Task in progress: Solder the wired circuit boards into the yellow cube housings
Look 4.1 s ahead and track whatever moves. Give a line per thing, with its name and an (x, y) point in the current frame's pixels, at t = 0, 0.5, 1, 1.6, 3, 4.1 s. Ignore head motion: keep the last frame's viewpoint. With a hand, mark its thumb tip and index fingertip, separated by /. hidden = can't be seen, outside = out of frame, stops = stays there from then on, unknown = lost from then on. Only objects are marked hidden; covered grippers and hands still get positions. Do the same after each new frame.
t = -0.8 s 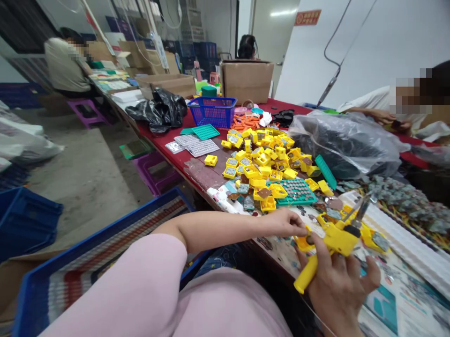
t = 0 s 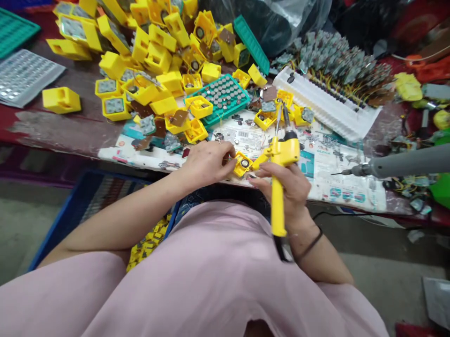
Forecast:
yellow soldering gun: (283, 157) (284, 189) (274, 186) (274, 188) (270, 190) (309, 171)
right hand: (252, 180)/(258, 165) (285, 195)/(299, 176) (272, 194)/(278, 196) (270, 195)/(277, 198) (270, 197)/(273, 203) (285, 195)/(320, 165)

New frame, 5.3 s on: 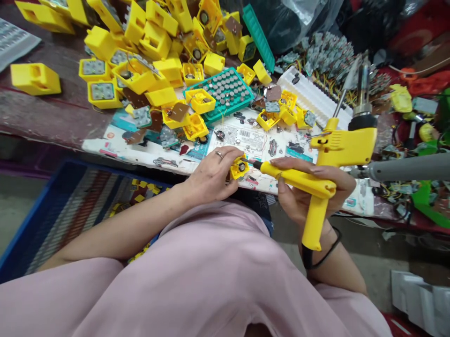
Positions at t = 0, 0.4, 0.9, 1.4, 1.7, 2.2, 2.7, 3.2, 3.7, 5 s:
yellow soldering gun: (339, 152) (324, 132) (334, 133) (346, 127) (327, 129) (340, 149) (396, 156) (335, 166) (362, 167) (299, 169)
yellow-handled screwdriver: (288, 177) (289, 166) (293, 167) (299, 167) (286, 167) (298, 180) (318, 177) (280, 188) (298, 184) (255, 155)
yellow cube housing with wired board: (239, 168) (238, 165) (237, 161) (237, 163) (237, 164) (235, 163) (234, 147) (236, 155) (241, 158) (176, 97)
left hand: (233, 177)/(245, 155) (236, 174)/(245, 152) (238, 173)/(243, 151) (237, 174)/(242, 153) (238, 176)/(243, 156) (232, 174)/(235, 150) (230, 144)/(240, 143) (232, 152)/(245, 149) (235, 153)/(249, 157) (197, 124)/(187, 83)
right hand: (277, 183)/(306, 177) (279, 174)/(300, 166) (281, 176)/(305, 165) (287, 177)/(311, 164) (281, 176)/(296, 163) (288, 188)/(314, 179) (300, 181)/(352, 181) (269, 193)/(299, 192) (281, 186)/(315, 183) (282, 178)/(273, 172)

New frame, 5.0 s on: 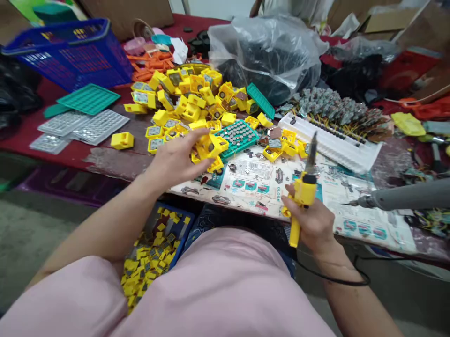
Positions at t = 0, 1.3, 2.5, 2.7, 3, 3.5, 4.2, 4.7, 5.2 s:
yellow soldering gun: (304, 194) (319, 184) (293, 182) (291, 180) (278, 178) (267, 174) (297, 202) (277, 221) (267, 223)
yellow cube housing with wired board: (289, 149) (277, 100) (234, 192) (233, 192) (237, 194) (244, 198) (245, 195) stops
left hand: (215, 161)/(210, 135) (270, 103)/(277, 106) (232, 200)/(236, 176) (229, 199)/(229, 183) (231, 198)/(232, 191) (237, 195)/(243, 190) (242, 191)/(240, 190) stops
right hand: (290, 203)/(280, 198) (289, 200)/(295, 193) (267, 200)/(270, 190) (263, 201)/(266, 189) (253, 200)/(253, 194) (241, 206)/(246, 187) (294, 247)/(301, 193) (277, 229)/(285, 232) (266, 230)/(271, 236)

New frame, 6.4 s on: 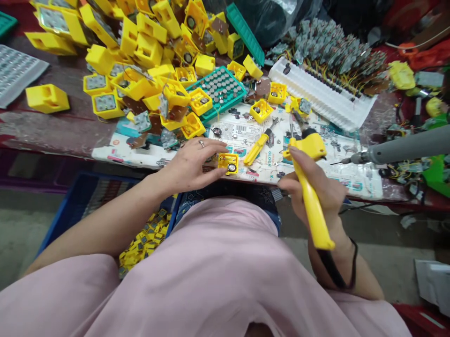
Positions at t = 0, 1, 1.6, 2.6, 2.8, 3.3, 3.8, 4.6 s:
yellow soldering gun: hidden (325, 123) (307, 106) (386, 124) (374, 127) (331, 144) (325, 141) (272, 149)
yellow-handled screwdriver: (257, 148) (278, 154) (267, 150) (309, 155) (301, 158) (280, 169) (279, 153) (265, 161)
yellow cube housing with wired board: (228, 164) (232, 158) (234, 157) (229, 145) (231, 149) (232, 149) (238, 152) (133, 69)
left hand: (224, 167)/(227, 154) (230, 166)/(230, 145) (231, 164)/(234, 144) (223, 143)/(239, 146) (224, 145)/(239, 149) (230, 145)/(239, 144) (231, 148)/(243, 149) (155, 86)/(131, 43)

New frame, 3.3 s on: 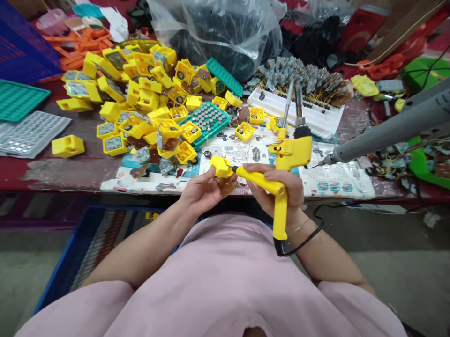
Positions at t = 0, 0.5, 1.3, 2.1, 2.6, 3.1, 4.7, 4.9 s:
yellow soldering gun: (291, 154) (291, 152) (257, 163) (279, 160) (266, 162) (269, 162) (268, 167) (274, 186)
yellow-handled screwdriver: (257, 180) (257, 166) (237, 170) stops
yellow cube housing with wired board: (221, 168) (227, 169) (135, 117) (144, 124) stops
yellow cube housing with wired board: (245, 132) (245, 132) (245, 132) (245, 131) (223, 135) (206, 162) (230, 177) (229, 177)
left hand: (219, 164)/(227, 162) (220, 167)/(231, 166) (151, 127)/(133, 100) (244, 138)/(249, 126) (218, 109)/(241, 125) (210, 135)/(239, 150) (219, 171)/(218, 170) (219, 172)/(218, 172)
right hand: (249, 187)/(263, 180) (249, 174)/(263, 167) (251, 184)/(239, 177) (252, 182)/(257, 170) (242, 188)/(248, 173) (244, 187)/(250, 174) (281, 202)/(284, 150) (278, 193)/(282, 170)

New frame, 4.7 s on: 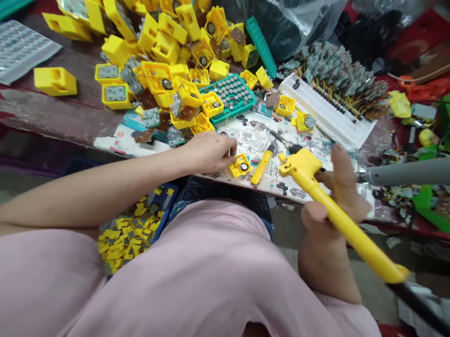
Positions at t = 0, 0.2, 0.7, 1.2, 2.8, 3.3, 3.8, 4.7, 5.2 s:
yellow soldering gun: (304, 170) (298, 191) (271, 190) (271, 188) (275, 189) (291, 153) (299, 153) (322, 152) (329, 150)
yellow-handled screwdriver: (262, 167) (262, 167) (262, 167) (262, 167) (262, 167) (262, 167) (263, 168) (270, 176) (278, 177)
left hand: (231, 157)/(229, 155) (231, 158)/(228, 158) (229, 159)/(229, 157) (233, 160)/(231, 160) (234, 161)/(232, 159) (245, 178)/(241, 153) (231, 169)/(233, 149) (237, 170)/(235, 154) (239, 170)/(236, 152)
right hand: (313, 214)/(327, 157) (300, 200)/(314, 177) (267, 202)/(278, 195) (268, 200)/(277, 198) (273, 199)/(285, 197) (277, 174)/(267, 164) unknown

